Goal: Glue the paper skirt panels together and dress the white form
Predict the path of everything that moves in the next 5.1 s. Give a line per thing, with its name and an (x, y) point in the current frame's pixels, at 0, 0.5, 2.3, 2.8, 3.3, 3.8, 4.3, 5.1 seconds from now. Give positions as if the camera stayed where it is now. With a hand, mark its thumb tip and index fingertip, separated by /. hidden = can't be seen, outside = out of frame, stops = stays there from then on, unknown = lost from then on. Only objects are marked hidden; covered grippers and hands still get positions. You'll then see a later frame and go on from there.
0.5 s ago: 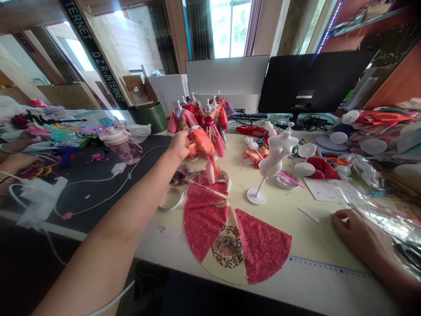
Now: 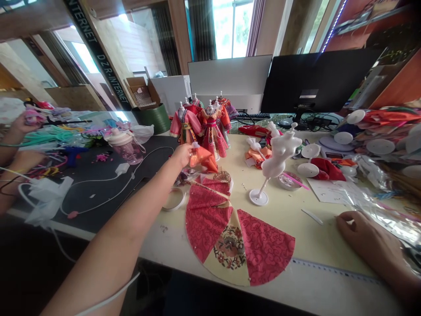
purple patterned fabric strip: (184, 176) (184, 176) (184, 176) (165, 164) (178, 170) (215, 183) (227, 189) (213, 189)
small beaded gold chain: hidden hidden hidden hidden hidden hidden (334, 221) (270, 224)
left hand: (196, 139)/(198, 140) (187, 157)/(188, 157) (171, 164)/(171, 163) (165, 161)/(163, 162) (179, 159)/(179, 160) (207, 176)/(206, 175) (213, 175)/(210, 176) (267, 227)/(270, 211)

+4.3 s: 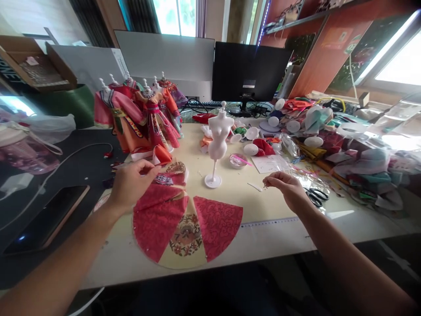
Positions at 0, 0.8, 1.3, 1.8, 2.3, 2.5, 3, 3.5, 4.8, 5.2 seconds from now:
small beaded gold chain: (265, 187) (213, 204) (210, 207) (205, 197) (207, 196) (209, 197) (206, 190) (212, 187) (220, 150) (222, 121)
left hand: (158, 168)/(156, 171) (210, 207)/(215, 192) (209, 206)/(208, 205) (201, 197)/(201, 193) (200, 197)/(205, 190) (199, 196)/(206, 190) (197, 189)/(204, 188) (198, 185)/(206, 186) (205, 148)/(208, 148) (208, 117)/(210, 121)
right hand: (267, 178)/(267, 181) (222, 190)/(224, 192) (213, 196)/(217, 197) (215, 196)/(217, 195) (219, 194)/(218, 195) (220, 194)/(218, 194) (218, 189)/(215, 188) (224, 185)/(221, 185) (239, 150)/(236, 151) (241, 118)/(237, 120)

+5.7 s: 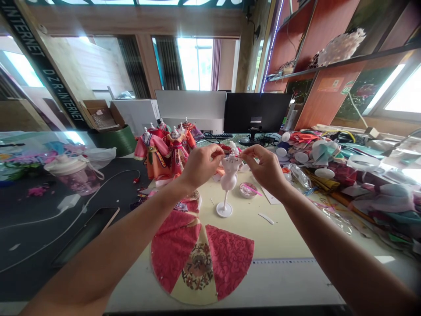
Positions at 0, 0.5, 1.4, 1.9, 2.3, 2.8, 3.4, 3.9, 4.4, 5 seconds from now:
small beaded gold chain: (231, 160) (231, 158) (232, 160) (232, 162) (233, 165) (234, 168) (227, 178) (226, 182) (240, 177) (248, 195)
white miniature dress form: (229, 175) (229, 175) (229, 175) (229, 175) (229, 175) (227, 177) (226, 183) (226, 186) (233, 181) (236, 184)
left hand: (223, 155)/(225, 156) (224, 155)/(226, 155) (228, 156)/(230, 156) (230, 157)/(230, 161) (232, 160)/(231, 158) (229, 160)/(230, 157) (226, 164)/(230, 166) (231, 162)/(234, 162) (238, 164)/(239, 154) (229, 171)/(229, 159)
right hand: (244, 156)/(242, 157) (241, 154)/(240, 155) (237, 156)/(235, 158) (239, 157)/(235, 158) (238, 157)/(235, 158) (240, 157)/(239, 158) (238, 180)/(233, 181) (240, 181)/(235, 184) (251, 182)/(249, 182) (253, 194)/(251, 194)

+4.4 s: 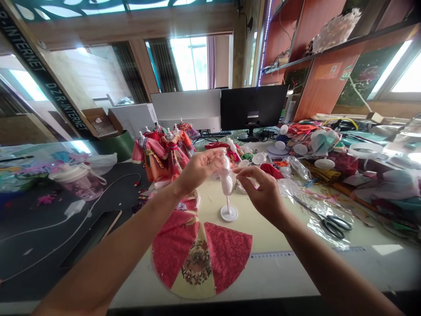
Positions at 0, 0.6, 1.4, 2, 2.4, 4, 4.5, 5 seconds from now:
small beaded gold chain: (231, 174) (240, 192) (241, 221) stops
white tape roll: hidden hidden (138, 228) (139, 226) (139, 227) (163, 240) (172, 243) (178, 256)
black-handled scissors: (324, 219) (324, 219) (324, 219) (324, 219) (324, 219) hidden (312, 242) (220, 262)
left hand: (226, 160)/(229, 150) (218, 168)/(219, 157) (130, 220)/(133, 214) (150, 231)/(148, 235) (143, 227)/(144, 216) (162, 235)/(166, 231) (174, 234)/(174, 236) (190, 249)/(187, 251)
right hand: (240, 178)/(238, 178) (246, 189)/(245, 190) (260, 217)/(259, 216) stops

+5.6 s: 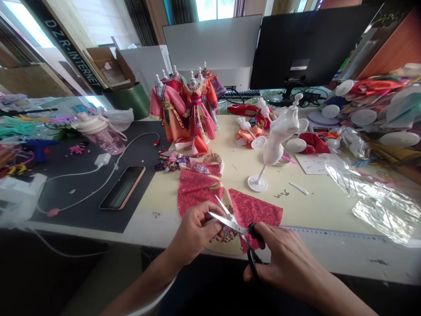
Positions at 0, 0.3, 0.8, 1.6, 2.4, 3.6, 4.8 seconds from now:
white tape roll: (210, 219) (210, 219) (210, 217) (210, 215) (209, 213) (158, 184) (156, 185)
black-handled scissors: (241, 230) (240, 230) (240, 228) (240, 227) (240, 227) (248, 223) (248, 223)
small strip of white tape: hidden hidden hidden hidden hidden (225, 205) (234, 218)
left hand: (224, 222)/(223, 220) (224, 222)/(226, 220) (224, 219)/(225, 219) (222, 218)/(225, 218) (222, 218)/(224, 218) (167, 183)/(164, 172) (234, 213)/(236, 218)
right hand: (243, 269)/(258, 246) (243, 267)/(258, 247) (243, 265)/(256, 244) (244, 260)/(258, 245) (247, 255)/(261, 245) (266, 234)/(263, 230) (267, 233)/(268, 231)

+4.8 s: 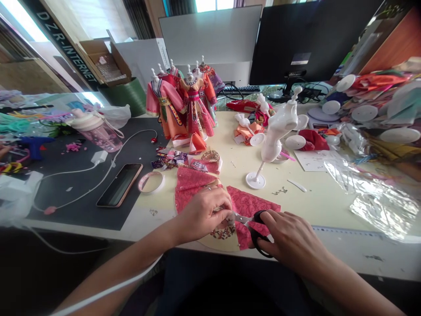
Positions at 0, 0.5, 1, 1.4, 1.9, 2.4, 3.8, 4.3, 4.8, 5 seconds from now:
black-handled scissors: (245, 220) (247, 219) (247, 217) (250, 215) (253, 215) (292, 209) (326, 177) (334, 176) stops
small strip of white tape: (232, 215) (238, 213) hidden hidden hidden (242, 187) (287, 181) (294, 180) (296, 182) (297, 182)
left hand: (231, 210)/(232, 216) (237, 215)/(247, 210) (236, 216)/(250, 209) (241, 209)/(254, 202) (240, 211)/(262, 201) (241, 194)/(246, 178) (280, 190)/(295, 178) (295, 190)/(301, 173) (303, 190)/(297, 174) (301, 192)/(297, 177)
right hand: (264, 230)/(265, 228) (270, 230)/(269, 224) (267, 230)/(268, 223) (268, 228)/(272, 220) (270, 229)/(274, 222) (304, 228)/(314, 216) (335, 184)/(341, 177) (319, 188)/(319, 182) (306, 193)/(301, 194) (309, 192)/(305, 196)

